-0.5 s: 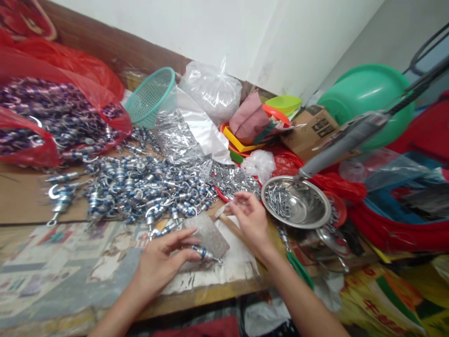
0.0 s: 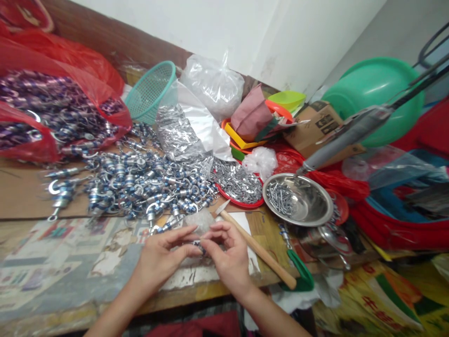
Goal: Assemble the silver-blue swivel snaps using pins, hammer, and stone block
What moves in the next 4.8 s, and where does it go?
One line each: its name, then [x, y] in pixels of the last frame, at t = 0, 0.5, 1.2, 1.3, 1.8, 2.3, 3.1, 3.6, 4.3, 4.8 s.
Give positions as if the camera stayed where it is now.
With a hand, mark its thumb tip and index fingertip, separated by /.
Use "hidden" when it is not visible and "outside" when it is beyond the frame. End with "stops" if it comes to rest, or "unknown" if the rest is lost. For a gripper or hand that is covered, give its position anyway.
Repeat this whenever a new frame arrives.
wooden-handled hammer: [255, 245] [255, 245] [255, 245] [255, 245] [255, 245] [255, 245] [255, 245] [245, 231] [243, 241] [261, 250]
silver-blue swivel snap: [199, 246] [201, 247] [197, 253] [198, 253] [198, 250] [196, 251] [193, 248] [198, 253] [191, 255] [13, 246]
left hand: [199, 246]/[199, 229] [201, 247]/[202, 249] [201, 255]/[193, 225] [202, 254]/[194, 224] [199, 255]/[193, 220] [199, 253]/[194, 221] [199, 254]/[194, 222] [199, 255]/[194, 221] [189, 256]/[183, 221] unknown
right hand: [203, 239]/[210, 229] [217, 266]/[201, 259] [228, 217]/[221, 215] [239, 197]/[232, 195] [240, 188]/[234, 187] [207, 241]/[196, 243] [209, 264]/[193, 255] [248, 242]/[244, 229] [246, 251]/[240, 232] unknown

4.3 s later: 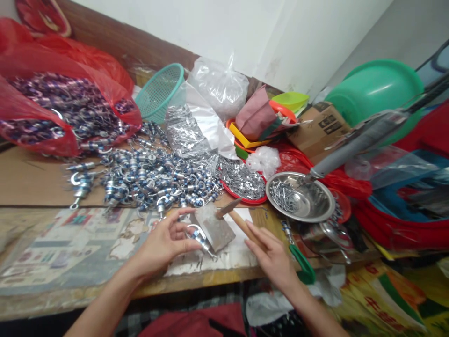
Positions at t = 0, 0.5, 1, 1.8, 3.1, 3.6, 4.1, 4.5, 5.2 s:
wooden-handled hammer: [247, 230] [264, 237] [264, 237] [264, 237] [264, 237] [264, 237] [264, 237] [264, 237] [247, 221]
silver-blue swivel snap: [201, 240] [50, 223] stops
silver-blue swivel snap: hidden [172, 222] [172, 227] [199, 231] [201, 240] [201, 244] stops

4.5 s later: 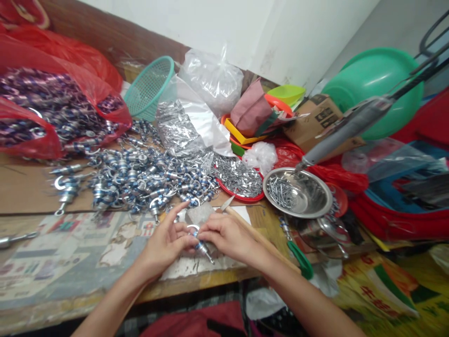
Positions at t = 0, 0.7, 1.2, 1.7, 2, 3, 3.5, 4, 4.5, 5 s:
wooden-handled hammer: [261, 240] [244, 221] [241, 237] [247, 218] stops
left hand: [199, 237]/[189, 204] [200, 236]/[190, 203] [199, 237]/[188, 202] [199, 232]/[200, 232] [202, 232]/[208, 231] [202, 231]/[205, 232] [205, 235]/[207, 229] [202, 236]/[196, 213] [202, 241]/[201, 236] [199, 239]/[196, 228]
right hand: [199, 235]/[196, 240] [244, 230]/[243, 222] [246, 252]/[228, 231] [242, 195]/[237, 193] [243, 186]/[238, 186] [213, 242]/[205, 233] [218, 242]/[205, 238] [240, 186]/[234, 184] [243, 184]/[239, 184] [212, 235]/[203, 239]

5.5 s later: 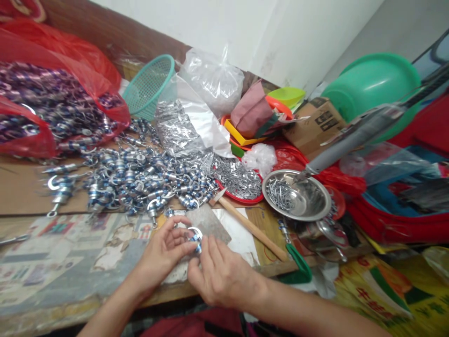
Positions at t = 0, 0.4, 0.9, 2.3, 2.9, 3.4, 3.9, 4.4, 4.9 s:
wooden-handled hammer: [249, 226] [238, 217] [246, 250] [248, 226] stops
silver-blue swivel snap: [197, 242] [198, 245] [199, 246] [206, 242] [206, 245] [203, 245] [197, 245] stops
left hand: [198, 243]/[190, 224] [198, 241]/[189, 224] [198, 242]/[187, 222] [201, 246]/[202, 233] [199, 244]/[204, 245] [199, 244]/[202, 249] [199, 245]/[191, 218] [199, 242]/[192, 213] [198, 243]/[193, 214]
right hand: [197, 266]/[196, 262] [238, 223]/[237, 214] [260, 259]/[238, 241] [224, 212]/[218, 213] [214, 255]/[206, 244] [221, 252]/[206, 246] [237, 194]/[232, 191] [246, 182]/[242, 182] [202, 228]/[197, 233]

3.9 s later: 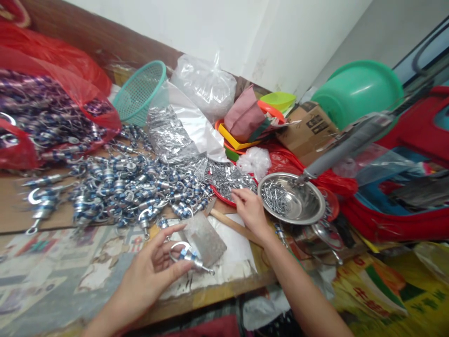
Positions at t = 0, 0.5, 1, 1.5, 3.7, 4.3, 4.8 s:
silver-blue swivel snap: [191, 257] [192, 255] [191, 254] [185, 249] hidden hidden hidden
left hand: [193, 258]/[185, 229] [193, 254]/[186, 223] [192, 256]/[187, 223] [191, 254]/[187, 225] [127, 230]/[124, 220] [155, 250]/[144, 236] [143, 255]/[143, 250]
right hand: [232, 200]/[228, 197] [242, 187]/[238, 187] [197, 239]/[191, 245] [191, 267]/[185, 266] [235, 197]/[235, 191] [237, 193]/[233, 189] [208, 229]/[203, 225]

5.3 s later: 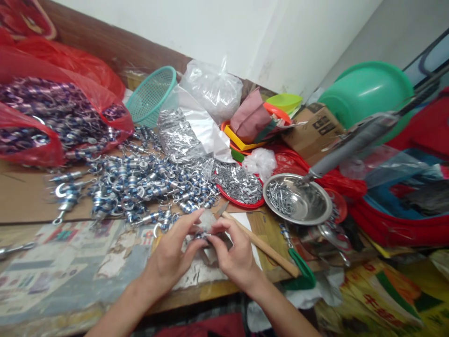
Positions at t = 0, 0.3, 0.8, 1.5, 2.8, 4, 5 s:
wooden-handled hammer: [260, 242] [260, 242] [260, 242] [260, 242] [260, 242] [260, 242] [244, 229]
silver-blue swivel snap: [200, 237] [200, 238] [204, 239] [205, 243] [201, 252] [197, 245] [200, 249]
left hand: [200, 239]/[202, 211] [201, 239]/[200, 211] [201, 238]/[205, 234] [200, 243]/[201, 249] [202, 247]/[197, 218] [199, 246]/[196, 213] [199, 246]/[194, 214]
right hand: [214, 235]/[212, 229] [211, 235]/[209, 225] [212, 235]/[216, 224] [218, 255]/[204, 255] [242, 193]/[237, 191] [205, 249]/[199, 256] [238, 230]/[236, 220]

